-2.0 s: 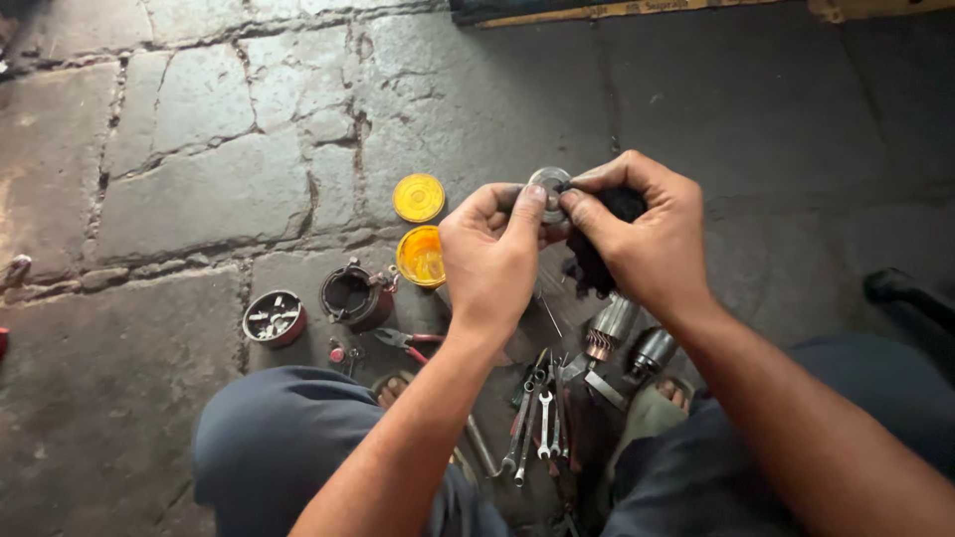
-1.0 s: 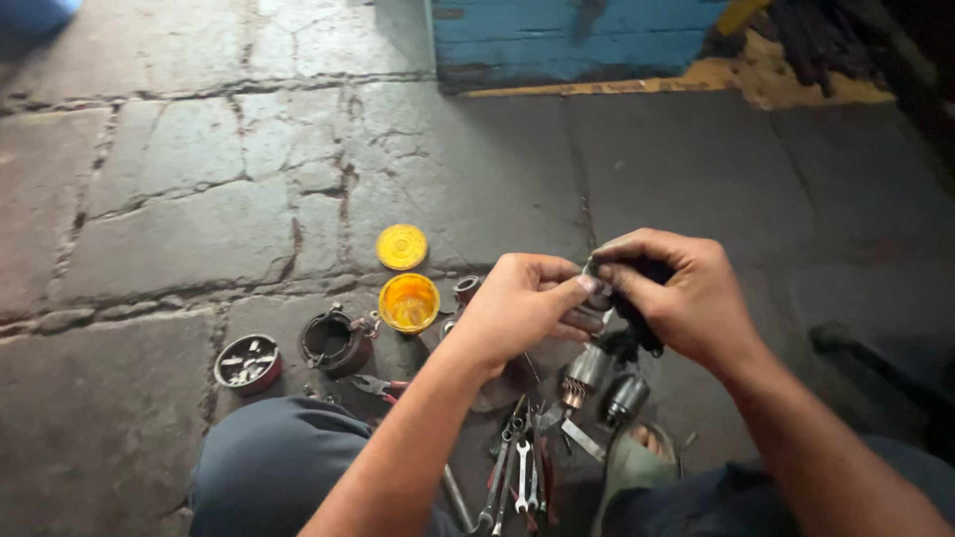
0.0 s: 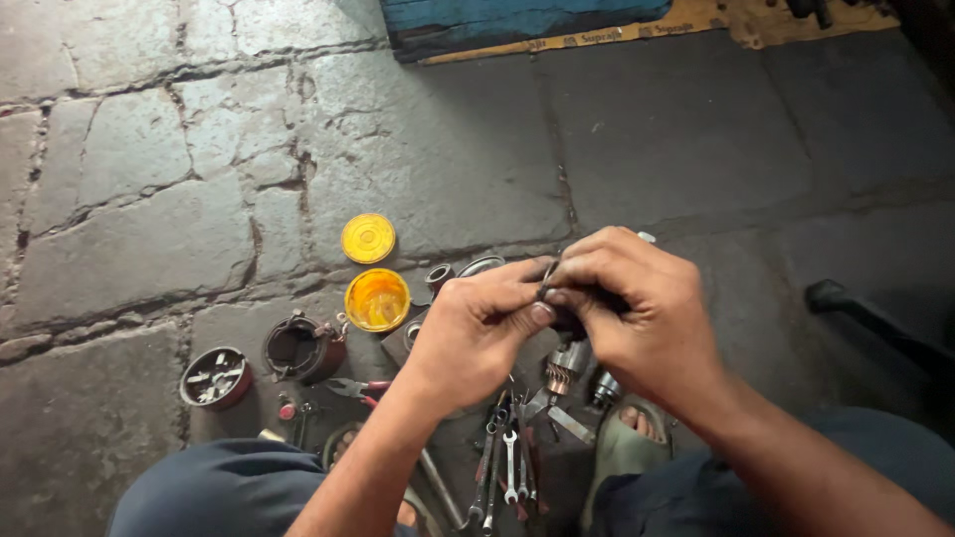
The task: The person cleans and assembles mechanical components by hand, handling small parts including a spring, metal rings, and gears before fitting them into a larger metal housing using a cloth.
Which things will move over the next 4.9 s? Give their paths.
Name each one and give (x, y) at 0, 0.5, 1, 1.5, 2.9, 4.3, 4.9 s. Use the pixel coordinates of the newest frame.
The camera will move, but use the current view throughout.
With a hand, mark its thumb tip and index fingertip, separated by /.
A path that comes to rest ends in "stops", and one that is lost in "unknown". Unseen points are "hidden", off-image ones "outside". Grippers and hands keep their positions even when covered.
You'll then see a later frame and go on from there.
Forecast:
flat metal washer: (548, 279) (535, 269) (540, 283) (549, 286) (553, 285) (506, 309) (499, 301)
black cleaning cloth: (594, 306) (575, 312) (571, 318) (592, 320) (615, 306) (562, 325) (595, 305)
left hand: (550, 315)/(563, 288) (537, 303)/(538, 278) (543, 314)/(544, 293) (555, 310)/(563, 297) (529, 293)/(556, 280) (478, 245)/(525, 294) (486, 258)/(519, 283)
right hand: (564, 291)/(562, 280) (546, 281)/(547, 275) (552, 278)/(549, 271) (569, 281)/(562, 263) (587, 260)/(575, 246) (531, 308)/(520, 288) (567, 276)/(567, 263)

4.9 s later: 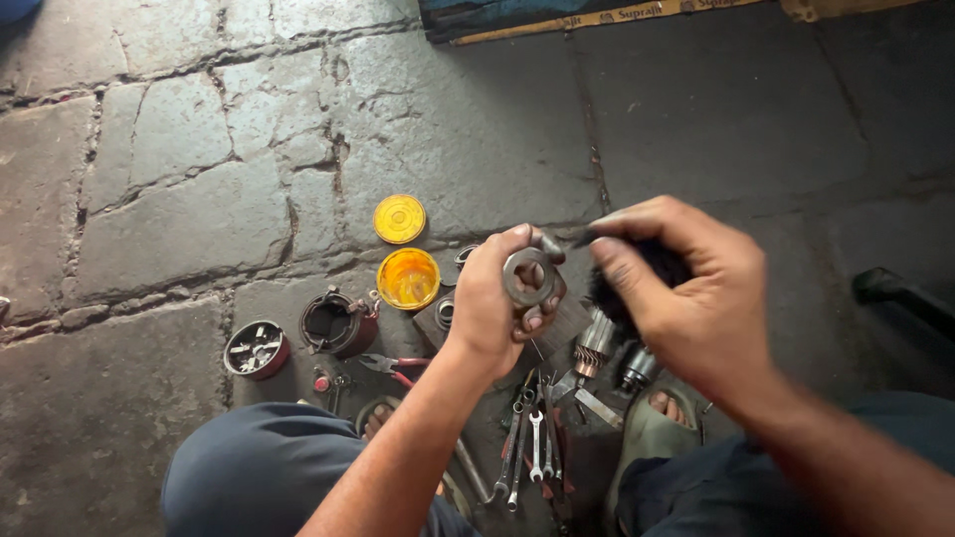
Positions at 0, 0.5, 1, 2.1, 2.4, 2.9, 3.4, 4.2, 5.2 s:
flat metal washer: (528, 276) (535, 287) (524, 280) (523, 261) (520, 283) (505, 286) (517, 261) (511, 273) (503, 264)
black cleaning cloth: (630, 279) (593, 291) (563, 297) (573, 302) (586, 278) (588, 267) (590, 257) (572, 310) (583, 282)
left hand: (516, 232)/(549, 258) (527, 244)/(547, 254) (510, 248)/(537, 252) (506, 258)/(524, 256) (465, 229)/(532, 263) (458, 245)/(514, 264) (486, 201)/(525, 236) (478, 223)/(507, 237) (470, 210)/(519, 236)
right hand: (602, 249)/(601, 236) (554, 276)/(558, 253) (573, 330)/(530, 309) (544, 301)/(522, 266) (542, 321)/(529, 267) (539, 325)/(527, 288) (543, 298)/(536, 250) (530, 337)/(515, 302) (543, 304)/(527, 263)

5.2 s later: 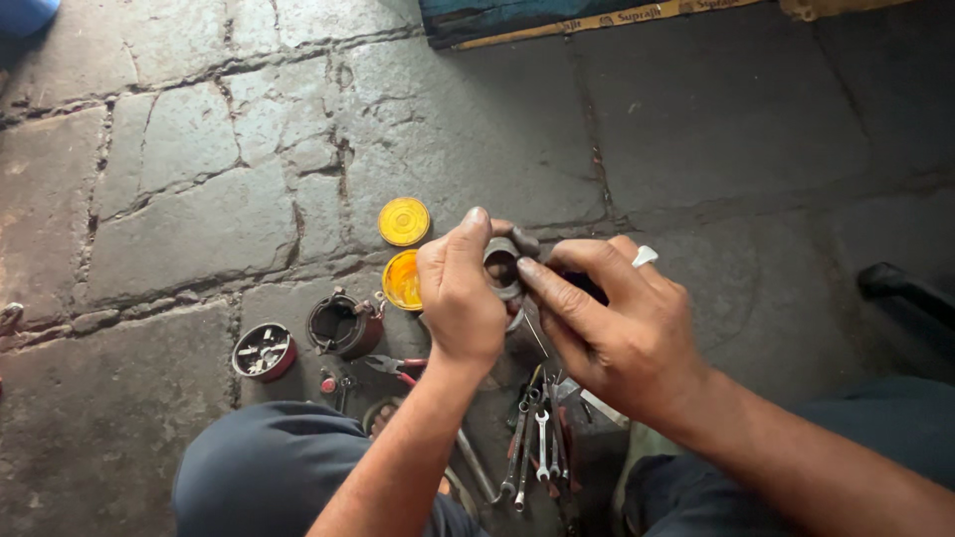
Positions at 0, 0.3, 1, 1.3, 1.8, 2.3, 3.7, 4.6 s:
flat metal washer: (503, 267) (500, 265) (510, 271) (531, 277) (556, 289) (571, 252) (566, 249) (555, 222)
black cleaning cloth: (582, 285) (585, 290) (592, 302) (618, 283) (625, 277) (618, 263) (605, 259) (594, 293)
left hand: (469, 213)/(519, 240) (463, 216)/(517, 236) (472, 216)/(530, 243) (482, 213)/(527, 197) (570, 246)/(544, 182) (559, 257)/(561, 248) (556, 254)/(550, 251) (546, 235)/(541, 233)
right hand: (542, 307)/(526, 267) (525, 328)/(501, 285) (587, 244)/(582, 227) (563, 274)/(566, 244) (569, 279)/(566, 252) (598, 244)/(594, 222) (594, 231)/(587, 215) (576, 217)/(563, 222)

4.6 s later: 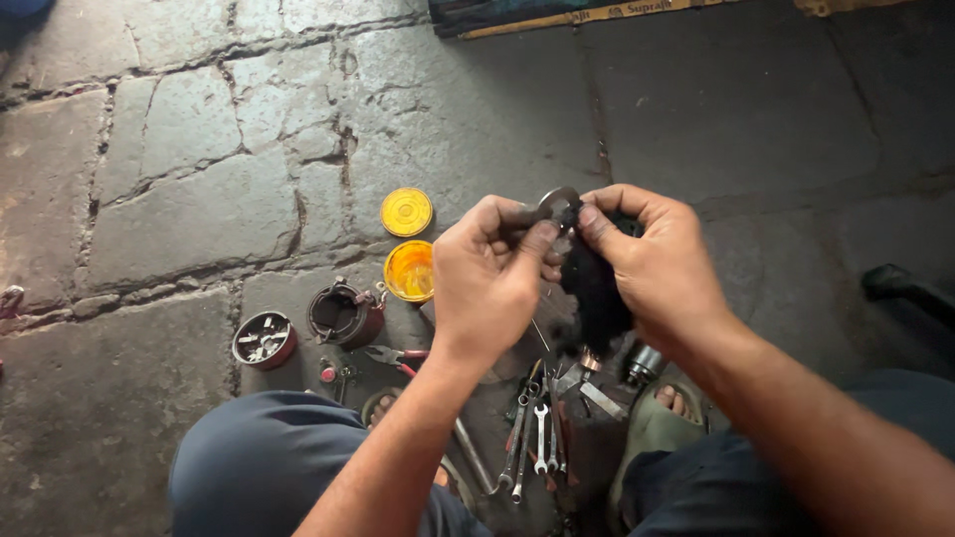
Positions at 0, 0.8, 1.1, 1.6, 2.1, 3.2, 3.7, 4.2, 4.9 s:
flat metal washer: (560, 212) (562, 227) (553, 232) (551, 268) (553, 253) (542, 230) (561, 256) (556, 234) (548, 221)
black cleaning cloth: (597, 283) (604, 248) (603, 304) (573, 269) (601, 266) (577, 314) (596, 255) (587, 293) (594, 263)
left hand: (550, 225)/(545, 223) (554, 239)/(548, 240) (549, 239)/(548, 238) (545, 278)/(537, 267) (546, 251)/(545, 252) (533, 237)/(534, 230) (549, 265)/(550, 258) (548, 250)/(552, 236) (513, 222)/(538, 189)
right hand: (580, 208)/(568, 212) (590, 210)/(582, 203) (572, 229)/(560, 241) (606, 270)/(579, 259) (575, 262)/(562, 230) (559, 243)/(546, 252) (579, 242)/(571, 223) (571, 220)/(563, 218) (595, 246)/(580, 220)

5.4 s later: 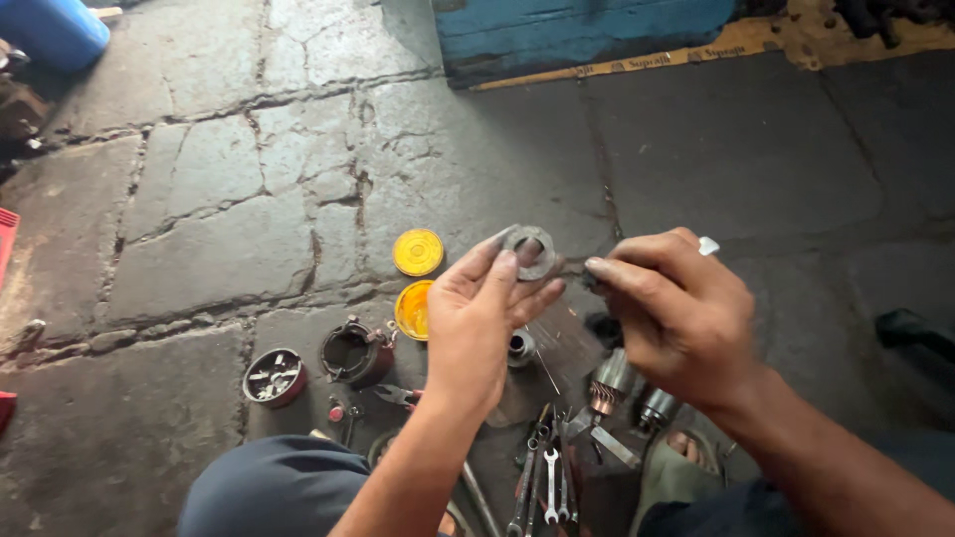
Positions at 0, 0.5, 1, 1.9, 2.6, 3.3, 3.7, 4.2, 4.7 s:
flat metal washer: (528, 252) (566, 296) (562, 289) (571, 364) (518, 390) (527, 388) stops
black cleaning cloth: (603, 298) (589, 317) (619, 302) (621, 381) (595, 398) (548, 399) stops
left hand: (506, 256)/(525, 236) (573, 302)/(594, 288) (556, 297)/(575, 274) (568, 365)/(568, 351) (521, 393)/(532, 401) (525, 394)/(540, 422) (525, 392)/(542, 420) (524, 391)/(534, 420) (528, 389)/(523, 410)
right hand: (608, 282)/(596, 262) (596, 294)/(572, 268) (590, 280)/(597, 268) (584, 351)/(578, 339) (566, 361)/(567, 350) (539, 389)/(544, 380) (540, 396)/(544, 387) (535, 387)/(543, 381) (541, 400)/(548, 392)

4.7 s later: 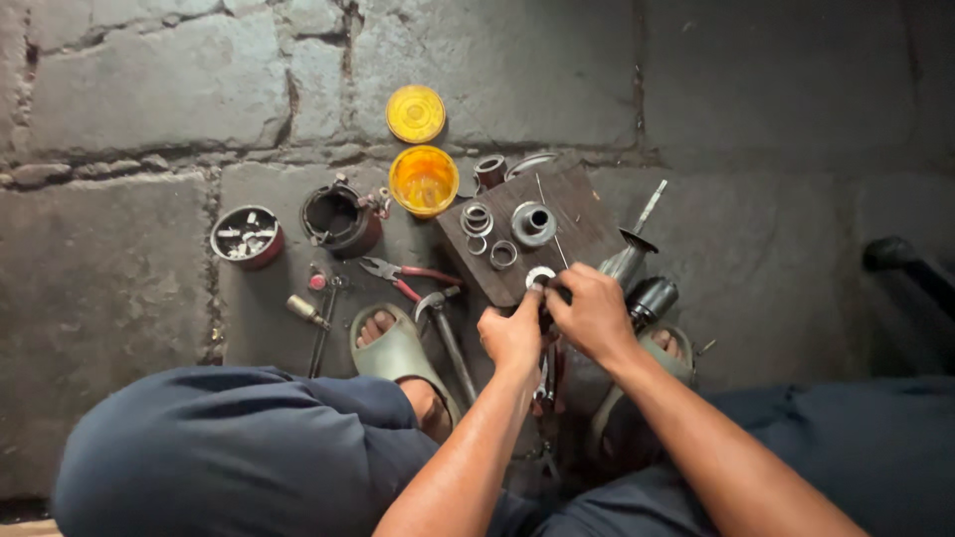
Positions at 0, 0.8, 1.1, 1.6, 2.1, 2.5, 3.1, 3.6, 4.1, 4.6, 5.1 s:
flat metal washer: (540, 280) (531, 273) (536, 274) (534, 275) (527, 267) (528, 268) (526, 267) (530, 272) stops
black cleaning cloth: (557, 297) (562, 285) (558, 297) (557, 277) (565, 291) (553, 305) (560, 315) (555, 290) (554, 281) (553, 286) (553, 290)
right hand: (550, 294)/(558, 286) (553, 277)/(557, 261) (552, 297)/(555, 291) (549, 275)/(559, 269) (558, 291)/(557, 254) (555, 314)/(544, 277) (549, 291)/(556, 272) (549, 280)/(553, 268) (546, 281)/(559, 275) stops

